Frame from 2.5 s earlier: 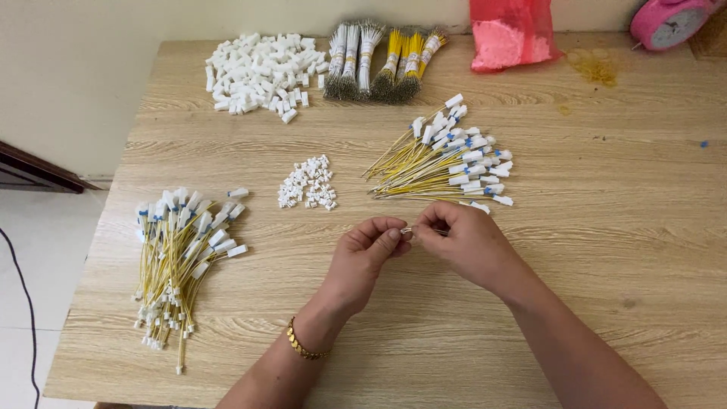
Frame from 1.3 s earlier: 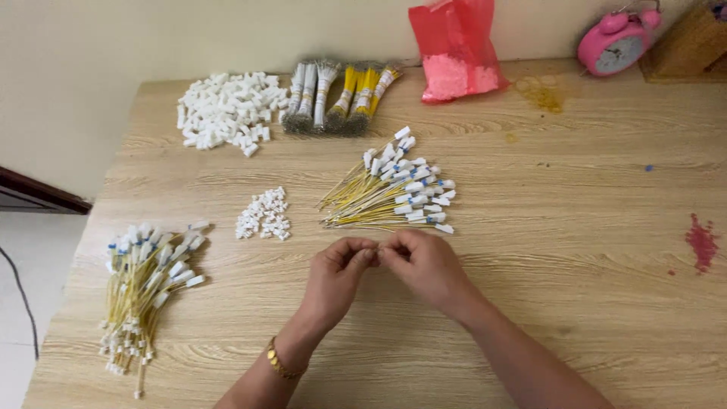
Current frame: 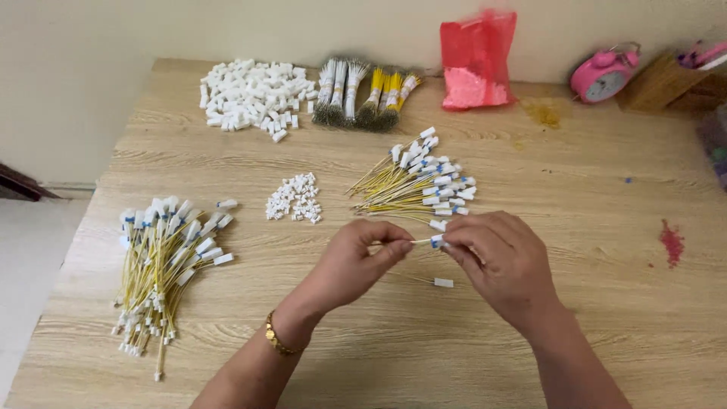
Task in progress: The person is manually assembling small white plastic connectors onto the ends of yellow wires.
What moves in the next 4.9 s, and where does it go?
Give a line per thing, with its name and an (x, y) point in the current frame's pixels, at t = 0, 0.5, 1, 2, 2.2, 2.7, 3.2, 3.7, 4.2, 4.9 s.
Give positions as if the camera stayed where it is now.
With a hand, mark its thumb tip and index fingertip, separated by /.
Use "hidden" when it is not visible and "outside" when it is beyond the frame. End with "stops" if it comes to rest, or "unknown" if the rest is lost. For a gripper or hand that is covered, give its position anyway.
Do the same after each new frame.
yellow wire with white plug: (411, 242) (403, 236) (396, 242) (396, 244) (394, 246) (405, 246) (406, 243) (400, 247) (406, 247) (406, 252)
left hand: (409, 247)/(410, 247) (369, 244)/(371, 245) (369, 246)/(376, 241) (364, 245)/(375, 246) (366, 249)/(374, 249) (318, 226)/(314, 217) (344, 238)/(344, 234) (365, 248)/(372, 248) (360, 246)/(368, 238) (364, 253)/(373, 245)
right hand: (445, 246)/(453, 238) (431, 243)/(436, 217) (384, 246)/(386, 241) (384, 248)/(388, 240) (384, 251)/(387, 243) (386, 246)/(390, 247) (387, 245)/(388, 246) (385, 250)/(387, 252) (387, 248)/(390, 248) (387, 253)/(393, 253)

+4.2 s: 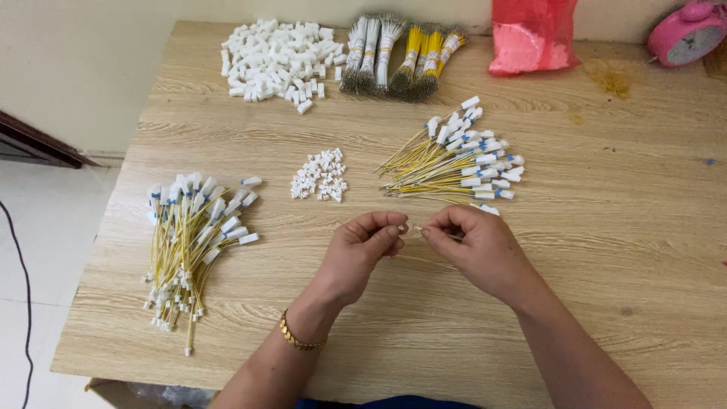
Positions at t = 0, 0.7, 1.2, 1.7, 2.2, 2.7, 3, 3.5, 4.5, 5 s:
yellow wire with white plug: (450, 234) (452, 239) (452, 241) (449, 239) (450, 237) (445, 250) stops
yellow wire with white plug: hidden hidden hidden hidden hidden (454, 193) (464, 202) (443, 222) (441, 232) (441, 233)
small white connector: (403, 227) (411, 235) (413, 237) (413, 237) hidden hidden hidden (387, 254) stops
left hand: (396, 229)/(404, 221) (400, 236)/(410, 228) (406, 237)/(414, 231) (406, 237)/(412, 232) (402, 246)/(406, 240) (407, 235)/(409, 224) (462, 223)/(457, 190) (392, 228)/(398, 230) (403, 231)/(409, 226) (389, 222)/(387, 215)
right hand: (427, 233)/(429, 233) (427, 238)/(432, 238) (426, 241)/(433, 241) (422, 238)/(426, 241) (429, 243)/(429, 241) (502, 200)/(507, 188) (486, 216)/(492, 200) (482, 232)/(484, 203) (427, 233)/(425, 234) (425, 235)/(423, 236)

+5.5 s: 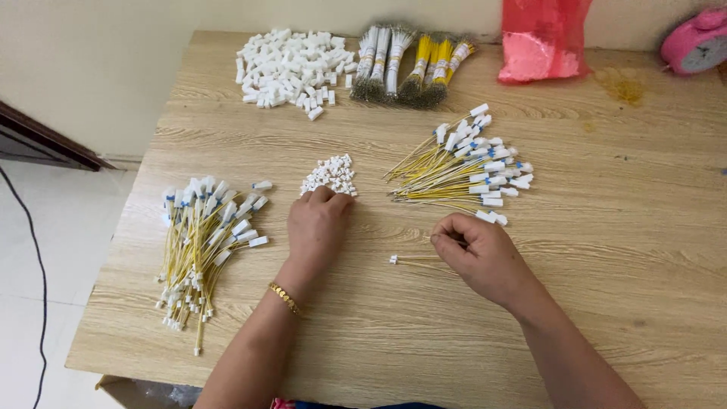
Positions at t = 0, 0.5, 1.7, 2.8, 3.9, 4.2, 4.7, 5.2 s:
yellow wire with white plug: (457, 240) (459, 243) (453, 245) (438, 262) stops
yellow wire with white plug: hidden (449, 203) (449, 203) (452, 204) (444, 228) (448, 229) (448, 234) (452, 235)
left hand: (348, 205)/(349, 202) (407, 236)/(411, 229) (412, 244)/(419, 236) (432, 232)/(430, 211) (415, 232)/(421, 226) (417, 231)/(422, 229) (415, 234)/(421, 231) (419, 237)/(420, 235)
right hand: (437, 241)/(438, 248) (438, 241)/(442, 248) (432, 247)/(438, 246) (490, 221)/(497, 212) (436, 229)/(437, 229) (437, 229)/(436, 231) stops

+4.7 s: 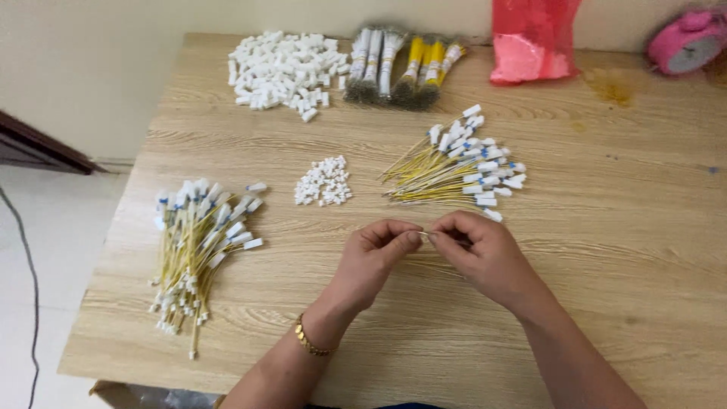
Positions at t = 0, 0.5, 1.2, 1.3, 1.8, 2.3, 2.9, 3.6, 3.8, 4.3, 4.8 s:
yellow wire with white plug: (445, 236) (449, 237) (459, 238) (460, 237) (459, 241) (454, 242) stops
left hand: (412, 237)/(418, 233) (417, 239)/(418, 238) (331, 209)/(323, 210) (345, 214)/(338, 217) (406, 233)/(416, 229) (408, 236)/(420, 230) (414, 240)/(422, 244) (403, 235)/(414, 232) (407, 237)/(418, 233) stops

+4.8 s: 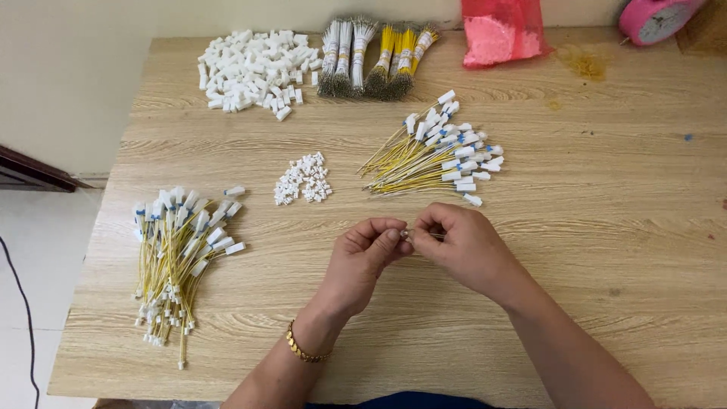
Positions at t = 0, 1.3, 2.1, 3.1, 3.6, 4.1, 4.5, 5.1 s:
yellow wire with white plug: (436, 235) (422, 261) stops
yellow wire with white plug: (425, 192) (425, 225) (420, 224) (420, 230) (436, 225) stops
left hand: (392, 233)/(401, 227) (435, 229)/(435, 209) (394, 232)/(402, 230) (391, 233)/(396, 230) (348, 200)/(343, 187) (330, 207)/(330, 197) (345, 223)/(342, 218) (380, 224)/(389, 217)
right hand: (414, 237)/(419, 238) (452, 234)/(461, 221) (411, 230)/(411, 224) (410, 234)/(409, 233) (418, 228)/(423, 234) stops

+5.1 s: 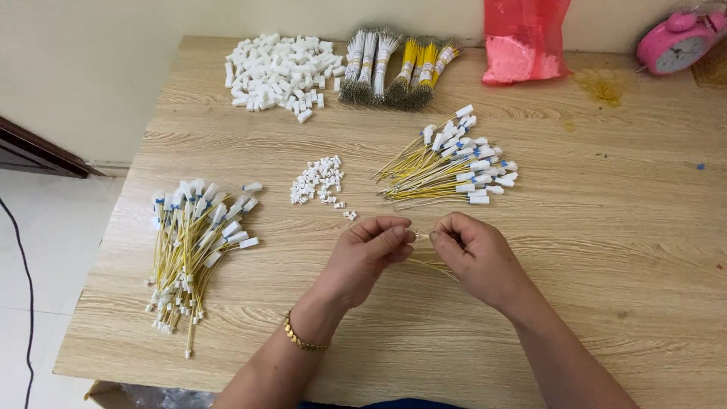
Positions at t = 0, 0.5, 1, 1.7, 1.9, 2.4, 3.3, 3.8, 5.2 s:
yellow wire with white plug: (450, 237) (447, 238) (446, 239) (444, 240) (444, 241) (445, 240) (445, 243) (439, 241) (437, 262)
left hand: (396, 230)/(405, 224) (408, 238)/(415, 237) (407, 236)/(414, 238) (400, 234)/(409, 230) (399, 234)/(410, 231) (397, 233)/(408, 231) (401, 234)/(411, 239) (404, 234)/(410, 242) (409, 245)/(411, 241)
right hand: (434, 239)/(437, 244) (431, 240)/(434, 246) (428, 238)/(429, 243) (428, 240)/(426, 242) (427, 241)/(428, 246) (427, 239)/(429, 246) (426, 244)/(429, 247) (418, 241)/(423, 248) (517, 200)/(507, 204)

